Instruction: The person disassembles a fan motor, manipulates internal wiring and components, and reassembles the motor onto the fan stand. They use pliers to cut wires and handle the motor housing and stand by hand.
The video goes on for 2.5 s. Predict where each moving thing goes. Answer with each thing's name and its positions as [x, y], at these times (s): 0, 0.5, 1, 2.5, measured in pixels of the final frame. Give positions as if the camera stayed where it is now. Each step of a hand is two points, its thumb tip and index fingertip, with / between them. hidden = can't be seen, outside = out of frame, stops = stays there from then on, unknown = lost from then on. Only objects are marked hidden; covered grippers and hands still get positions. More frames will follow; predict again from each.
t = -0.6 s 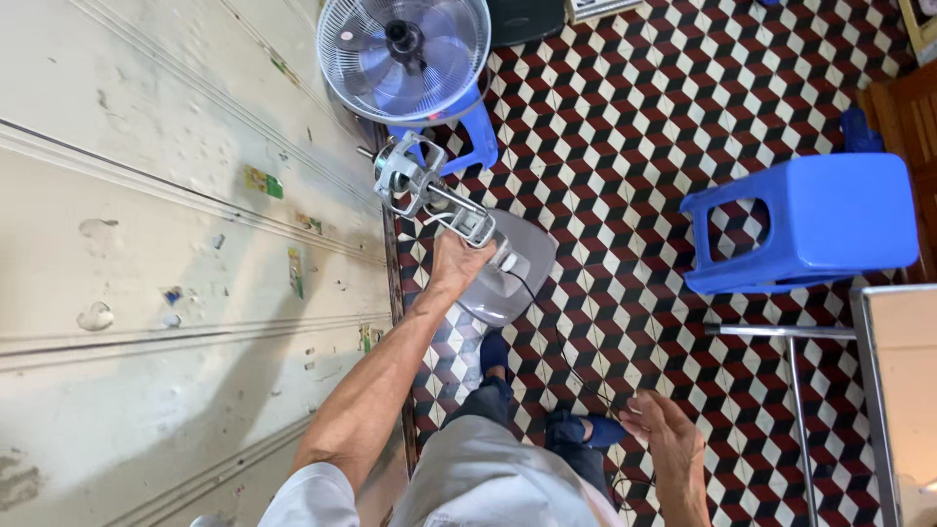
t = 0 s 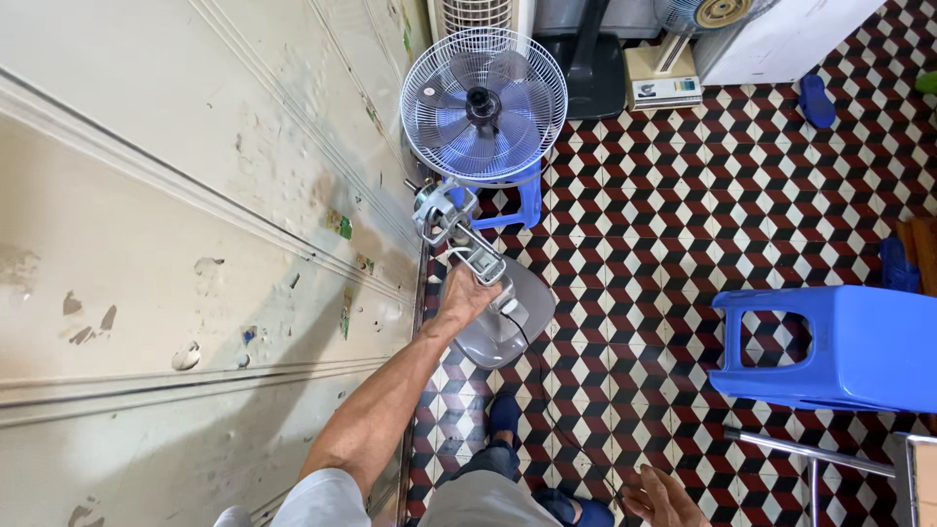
grey fan stand with exposed motor: [486, 277] [486, 288] [481, 290] [502, 313]
left hand: [499, 284]/[492, 271] [503, 298]/[497, 286] [502, 295]/[488, 268] [417, 448]/[441, 439]
right hand: [648, 478]/[643, 467] outside outside outside

